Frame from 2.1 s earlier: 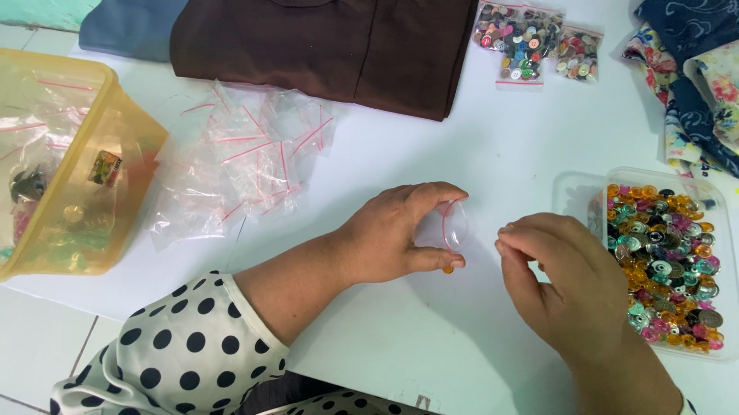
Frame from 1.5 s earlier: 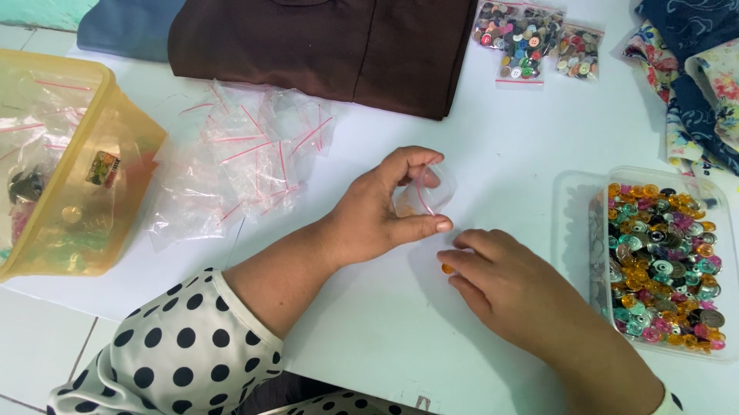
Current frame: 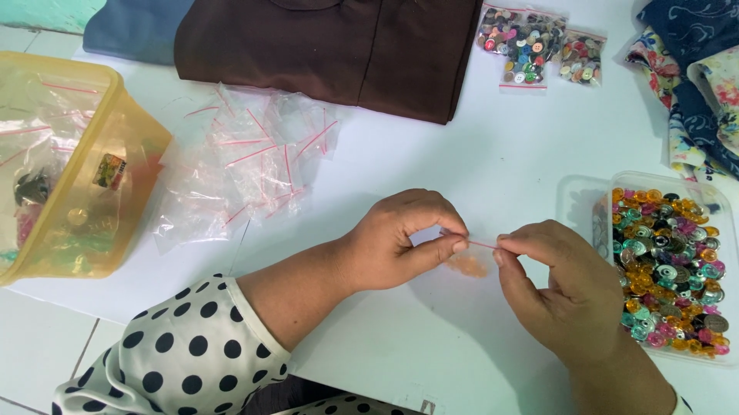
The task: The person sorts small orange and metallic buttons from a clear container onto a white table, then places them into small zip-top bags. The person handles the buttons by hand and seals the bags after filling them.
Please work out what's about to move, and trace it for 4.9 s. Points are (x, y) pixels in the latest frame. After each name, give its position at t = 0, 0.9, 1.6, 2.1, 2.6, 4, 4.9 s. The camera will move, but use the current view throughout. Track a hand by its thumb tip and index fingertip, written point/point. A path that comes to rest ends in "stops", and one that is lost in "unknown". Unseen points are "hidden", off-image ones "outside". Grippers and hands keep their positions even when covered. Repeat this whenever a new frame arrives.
small zip bag of orange buttons: (471, 256) (482, 249) (490, 199) (484, 210) (477, 216) (457, 251) (456, 245)
left hand: (463, 239)/(462, 241) (459, 230)/(459, 230) (438, 198)/(438, 196) (446, 209)/(444, 205) (442, 204)/(437, 204) (424, 265)/(437, 269) (427, 270)/(436, 271)
right hand: (504, 248)/(503, 242) (508, 245)/(505, 242) (512, 228)/(526, 211) (518, 232)/(525, 220) (497, 234)/(508, 264) (484, 263)/(460, 261) (477, 266)/(466, 253)

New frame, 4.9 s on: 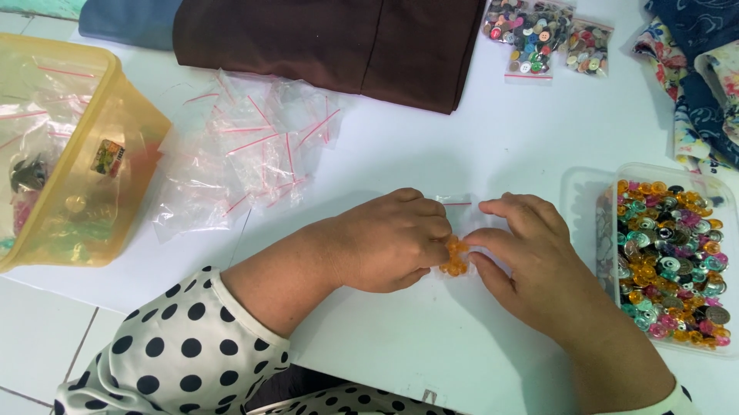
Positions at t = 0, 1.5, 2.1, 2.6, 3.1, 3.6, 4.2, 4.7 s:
small zip bag of orange buttons: (457, 236) (459, 238) (455, 235) (486, 236) (460, 262) (45, 29) (16, 163) hidden
left hand: (428, 262)/(437, 263) (441, 255)/(450, 250) (434, 225)/(438, 187) (456, 224)/(454, 217) (365, 245)/(379, 253) outside (275, 341)/(268, 297) (341, 347)/(360, 327)
right hand: (478, 257)/(467, 245) (483, 260)/(468, 254) (498, 239)/(478, 219) (491, 234)/(489, 199) (439, 238)/(441, 240) outside (278, 287)/(264, 277) (317, 337)/(347, 351)

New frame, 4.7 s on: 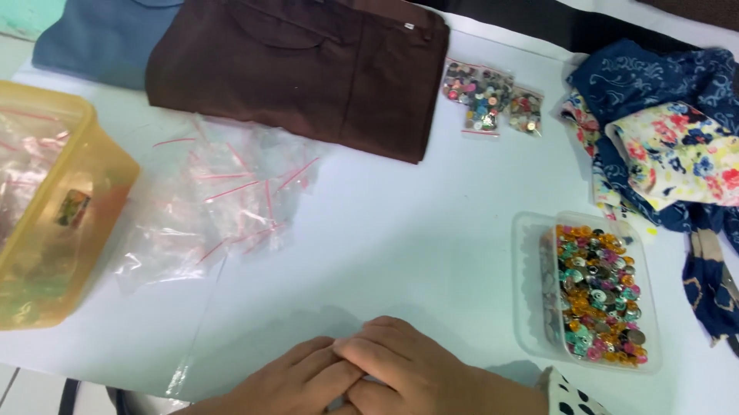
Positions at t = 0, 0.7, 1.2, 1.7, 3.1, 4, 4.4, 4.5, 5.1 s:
left hand: (347, 386)/(364, 366) (582, 346)/(607, 250) (561, 334)/(586, 239) (561, 333)/(584, 244) (560, 333)/(587, 249) (560, 333)/(578, 248) stops
right hand: (339, 381)/(363, 392) (588, 256)/(578, 231) (611, 296)/(584, 287) (614, 271)/(571, 253) (622, 319)/(572, 302) (607, 318)/(567, 301) (631, 322)/(594, 319) (607, 346)/(575, 353) (615, 313)/(580, 287)

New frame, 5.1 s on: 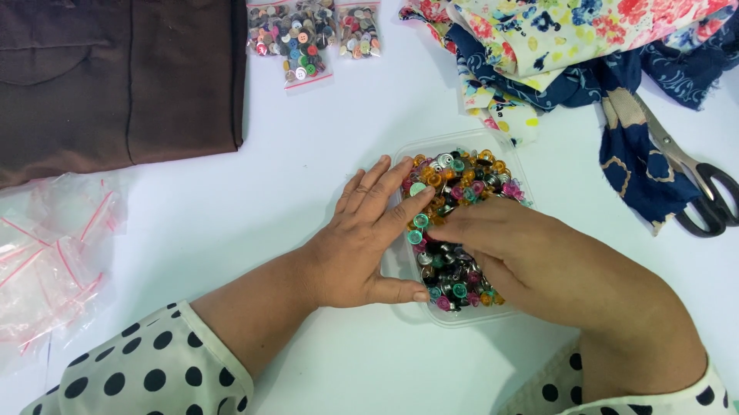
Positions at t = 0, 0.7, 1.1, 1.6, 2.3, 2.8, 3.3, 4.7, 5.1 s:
left hand: (423, 297)/(429, 192) (424, 298)/(431, 193) (422, 298)/(429, 191) (423, 297)/(428, 191) (423, 297)/(428, 192) (424, 298)/(430, 194) (424, 299)/(430, 194) (426, 301)/(433, 199) (429, 271)/(423, 240)
right hand: (478, 252)/(433, 234) (472, 282)/(442, 294) (477, 243)/(437, 234) (472, 281)/(460, 300) (487, 215)/(459, 208) (465, 278)/(460, 253) (464, 254)/(469, 260) (470, 239)/(478, 251) (440, 258)/(440, 263)

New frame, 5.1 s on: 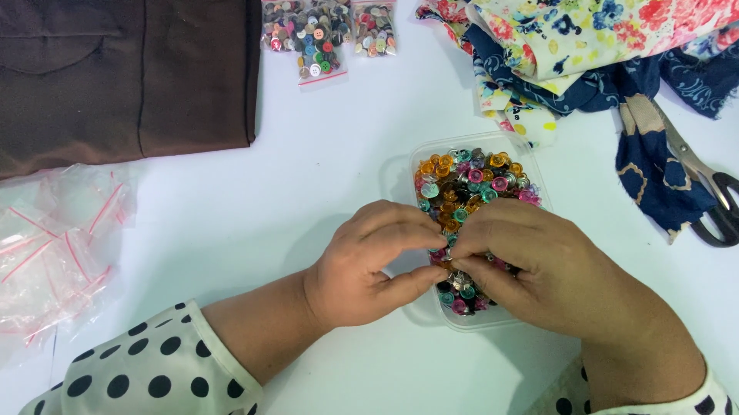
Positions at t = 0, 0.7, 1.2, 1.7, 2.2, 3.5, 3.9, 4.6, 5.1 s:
silver metal button: (446, 255) (435, 255) (436, 267) (435, 270) (324, 313) hidden hidden hidden hidden
left hand: (445, 272)/(441, 240) (427, 255)/(422, 255) (424, 261)/(414, 270) (423, 266)/(409, 273) (316, 316)/(311, 319) (455, 272)/(430, 259) (453, 265)/(446, 255) (425, 271)/(432, 289) (446, 249)/(454, 263)
right hand: (457, 259)/(457, 264) (477, 237)/(465, 232) (483, 264)/(472, 259) (481, 261)/(477, 266) (419, 295)/(415, 282) (484, 257)/(483, 259) (476, 257)/(488, 263) (470, 257)/(484, 265) (487, 230)/(495, 239)

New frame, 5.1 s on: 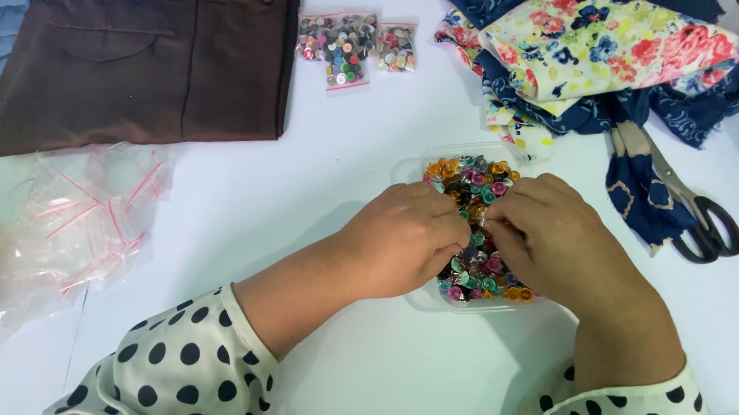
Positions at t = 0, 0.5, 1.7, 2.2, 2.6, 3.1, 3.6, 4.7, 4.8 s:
dark bronze button: hidden (325, 305) hidden (366, 292) (344, 293) (336, 287) stops
small gray metal button: hidden (311, 278) hidden hidden (323, 276) (326, 271) (323, 277) (317, 279) (317, 279)
left hand: (451, 231)/(457, 244) (308, 270)/(316, 275) (321, 270)/(309, 258) (323, 258)/(315, 264) (321, 263)/(322, 280) (324, 256)/(326, 270) (325, 255)/(327, 262) (327, 259)/(327, 256) (316, 245)/(324, 249)
right hand: (488, 221)/(495, 230) (331, 300)/(322, 298) (333, 278)/(321, 254) (355, 297)/(344, 274) (346, 290)/(330, 287) (336, 275)/(322, 276) (337, 264)/(327, 247) stops

